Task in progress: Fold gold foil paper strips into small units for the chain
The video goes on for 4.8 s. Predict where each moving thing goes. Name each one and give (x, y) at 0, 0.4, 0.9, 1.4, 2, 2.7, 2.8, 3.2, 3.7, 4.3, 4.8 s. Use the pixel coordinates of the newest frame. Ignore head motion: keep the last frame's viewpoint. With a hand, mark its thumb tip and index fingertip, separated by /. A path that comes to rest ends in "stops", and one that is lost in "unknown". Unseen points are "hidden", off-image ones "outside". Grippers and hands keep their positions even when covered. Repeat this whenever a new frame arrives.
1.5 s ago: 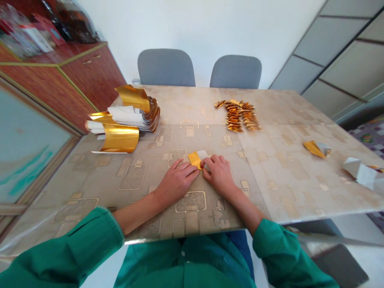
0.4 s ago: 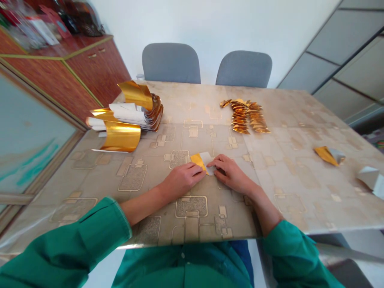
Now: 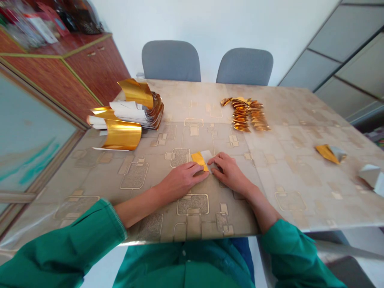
left hand: (200, 179)/(207, 173) (200, 177)/(206, 173) (204, 171)/(203, 171) (207, 172)/(204, 169) (199, 174)/(202, 174) (198, 184)/(203, 175) stops
right hand: (213, 169)/(208, 166) (211, 174)/(206, 174) (210, 178)/(208, 173) (211, 172)/(209, 167) (210, 174)/(210, 176) (206, 171)/(209, 173) (206, 172)/(209, 173) (206, 172)/(208, 172) (205, 169)/(210, 169) (204, 170)/(207, 170) (207, 168)/(206, 167)

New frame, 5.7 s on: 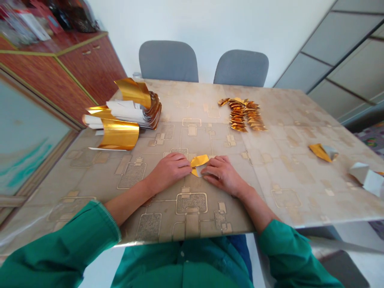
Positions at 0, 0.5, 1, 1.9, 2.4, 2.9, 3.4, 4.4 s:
left hand: (191, 171)/(191, 172) (192, 166)/(195, 165) (196, 167)/(195, 167) (199, 168)/(196, 167) (194, 170)/(192, 171) (193, 169)/(192, 170) (195, 169)/(193, 169) (187, 177)/(195, 174)
right hand: (205, 175)/(203, 176) (204, 176)/(200, 168) (203, 175)/(199, 167) (206, 167)/(207, 170) (202, 170)/(206, 174) (202, 169)/(205, 172) (199, 170)/(201, 171) (202, 170)/(201, 170)

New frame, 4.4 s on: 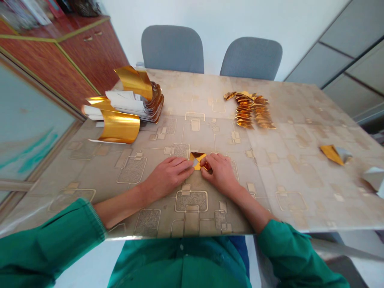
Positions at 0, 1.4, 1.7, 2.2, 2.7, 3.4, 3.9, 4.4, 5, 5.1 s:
left hand: (188, 174)/(196, 171) (193, 163)/(197, 165) (192, 163)/(197, 158) (201, 169)/(200, 168) (201, 171)/(199, 167) (201, 174)/(199, 167) (200, 168)/(199, 167) (202, 175)/(198, 167) stops

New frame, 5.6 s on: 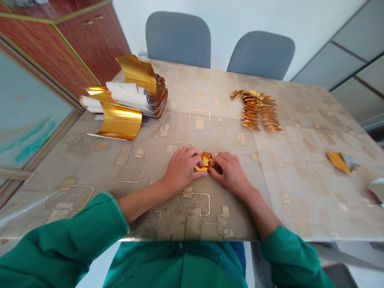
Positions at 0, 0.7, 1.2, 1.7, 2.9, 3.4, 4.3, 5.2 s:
left hand: (206, 173)/(201, 167) (205, 173)/(201, 167) (205, 173)/(201, 167) (208, 170)/(207, 170) (198, 166)/(200, 165) (200, 168)/(203, 166) (197, 170)/(204, 165) (191, 166)/(196, 165)
right hand: (210, 167)/(213, 169) (212, 162)/(217, 164) (214, 164)/(216, 165) (217, 164)/(217, 166) (214, 166)/(209, 167) (215, 167)/(210, 167) (210, 164)/(214, 163) (206, 173)/(199, 172)

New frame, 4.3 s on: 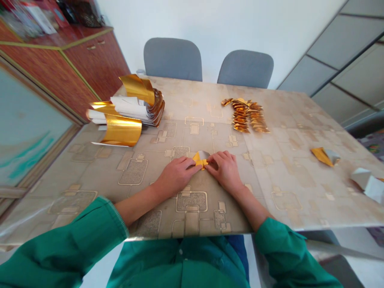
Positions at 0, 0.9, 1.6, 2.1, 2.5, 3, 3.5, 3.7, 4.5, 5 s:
left hand: (193, 171)/(200, 166) (188, 167)/(193, 166) (195, 166)/(200, 165) (194, 168)/(197, 169) (193, 168)/(195, 168) (193, 167)/(196, 168) (196, 167)/(197, 168) (196, 167)/(199, 167) (195, 165)/(194, 165) (194, 160)/(195, 158)
right hand: (206, 164)/(208, 163) (202, 172)/(196, 172) (211, 159)/(206, 156) (206, 166)/(203, 165) (205, 167)/(204, 166) (206, 170)/(203, 168) (207, 169)/(203, 168) (208, 168)/(204, 168) (206, 171)/(203, 167) (205, 161)/(205, 163)

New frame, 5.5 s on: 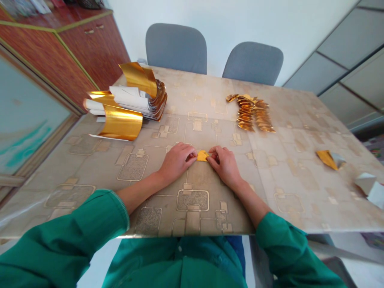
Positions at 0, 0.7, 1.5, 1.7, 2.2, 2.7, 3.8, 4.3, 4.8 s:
left hand: (196, 156)/(195, 159) (199, 159)/(205, 157) (200, 164)/(202, 162) (197, 166)/(202, 162) (195, 162)/(201, 158) (198, 160)/(202, 158) (201, 160)/(197, 160) (193, 160)/(191, 160) (198, 160)/(199, 159)

